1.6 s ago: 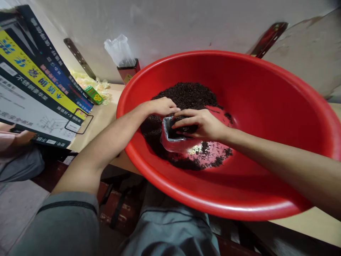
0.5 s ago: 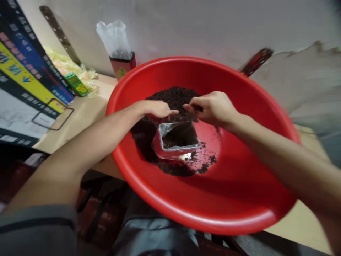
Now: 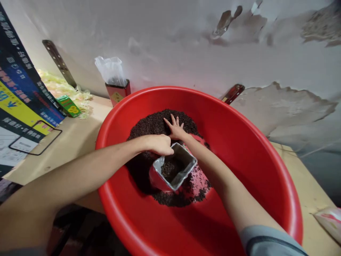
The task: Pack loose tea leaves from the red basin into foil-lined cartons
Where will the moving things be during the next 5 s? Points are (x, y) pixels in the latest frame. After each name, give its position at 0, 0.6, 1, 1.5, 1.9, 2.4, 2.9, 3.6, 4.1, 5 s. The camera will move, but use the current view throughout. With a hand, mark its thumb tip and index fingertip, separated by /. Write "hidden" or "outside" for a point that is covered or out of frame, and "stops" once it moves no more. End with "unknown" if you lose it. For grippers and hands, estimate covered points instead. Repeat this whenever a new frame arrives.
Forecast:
red lined tea carton: (173, 169) (173, 169) (170, 162) (173, 165) (173, 165) (173, 165) (173, 167) (173, 169) (173, 166) (174, 165)
left hand: (168, 154)/(162, 157) (176, 146)/(175, 146) (159, 141)/(157, 142) (173, 125)/(159, 136) (173, 134)/(157, 138) (174, 138)/(157, 141) (174, 149)/(155, 143) (172, 148)/(157, 144) (170, 147)/(157, 146) (168, 144)/(161, 148)
right hand: (166, 138)/(164, 119) (165, 134)/(165, 122) (165, 133)/(165, 124) (164, 134)/(165, 125) (165, 132)/(166, 125) (172, 119)/(173, 112) (187, 136)/(192, 129) (192, 145)/(186, 144) (197, 127)/(182, 131) (168, 135)/(182, 122)

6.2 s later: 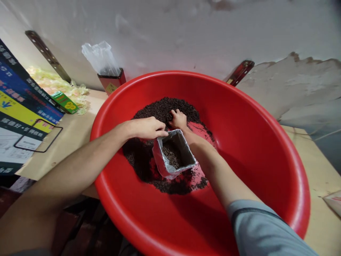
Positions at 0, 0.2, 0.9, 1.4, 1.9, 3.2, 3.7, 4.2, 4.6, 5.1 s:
red lined tea carton: (174, 154) (173, 155) (170, 158) (168, 160) (170, 160) (173, 157) stops
left hand: (165, 135)/(157, 138) (165, 135)/(157, 138) (162, 140)/(156, 140) (164, 142)/(156, 141) (164, 146)/(157, 142) (164, 138)/(156, 143) (164, 138)/(156, 142) (163, 138)/(156, 142) (165, 120)/(153, 130) (157, 117)/(148, 126)
right hand: (170, 121)/(170, 113) (170, 118)/(169, 110) (174, 150)/(168, 138) (166, 153)/(162, 152) (165, 158)/(163, 154) (184, 107)/(193, 106) (170, 105)/(179, 100) (172, 110)/(176, 101) (172, 108)/(175, 101) (174, 92)/(179, 90)

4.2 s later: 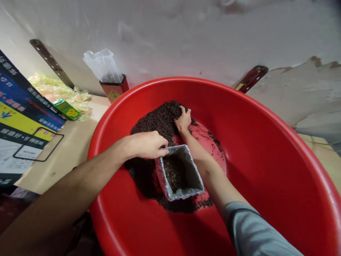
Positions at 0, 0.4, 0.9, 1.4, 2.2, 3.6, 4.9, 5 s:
left hand: (166, 152)/(159, 155) (169, 132)/(156, 141) (160, 128)/(150, 136) (166, 124)/(159, 132) (161, 130)/(155, 132) (157, 126)/(154, 124) (146, 128)/(147, 126) (146, 129)/(148, 126)
right hand: (175, 117)/(179, 107) (175, 115)/(178, 107) (178, 101)/(183, 97) (184, 145)/(193, 137) (172, 171)/(178, 160) (164, 131)/(169, 114) (174, 116)/(180, 105) (178, 124)/(185, 111)

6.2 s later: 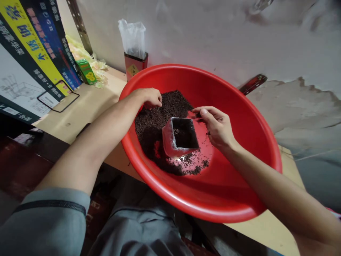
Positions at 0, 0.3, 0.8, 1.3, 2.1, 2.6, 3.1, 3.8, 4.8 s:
left hand: (159, 106)/(158, 107) (159, 106)/(159, 107) (162, 105)/(162, 103) (158, 104)/(158, 104) (155, 110)/(156, 108) (159, 114)/(156, 111) (158, 112)/(156, 111) (172, 93)/(172, 90) (202, 152)/(201, 122)
right hand: (201, 109)/(195, 110) (183, 129)/(190, 114) (163, 119)/(162, 104) (165, 117)/(161, 104) (178, 92)/(184, 86) (193, 115)/(199, 107) (190, 118)/(197, 113) (203, 115)/(189, 114) (192, 119)/(202, 122)

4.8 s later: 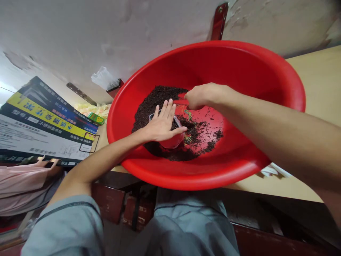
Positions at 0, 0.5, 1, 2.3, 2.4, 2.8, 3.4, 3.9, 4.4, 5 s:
red lined tea carton: (169, 134) (169, 134) (169, 134) (164, 131) (161, 134) stops
left hand: (185, 131)/(176, 104) (174, 152)/(171, 121) (170, 143)/(168, 104) (172, 143)/(171, 104) (172, 129)/(165, 99) (130, 82)/(140, 82) (141, 96)/(154, 94) (155, 104)/(154, 91) (174, 125)/(163, 107) (149, 115)/(150, 106)
right hand: (179, 104)/(188, 101) (175, 89)/(188, 94) (176, 113)/(181, 99) unknown

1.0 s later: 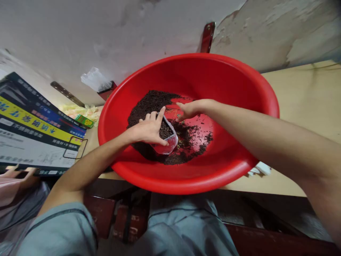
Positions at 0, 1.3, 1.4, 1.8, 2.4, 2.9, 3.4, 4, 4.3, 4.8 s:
red lined tea carton: (165, 138) (160, 134) (157, 138) stops
left hand: (166, 146)/(164, 108) (169, 146)/(167, 109) (168, 133)/(161, 104) (126, 85)/(136, 86) (137, 99)/(150, 98) (152, 108)/(150, 95) (170, 129)/(159, 111) (144, 119)/(145, 110) (145, 137)/(145, 131) (149, 130)/(151, 126)

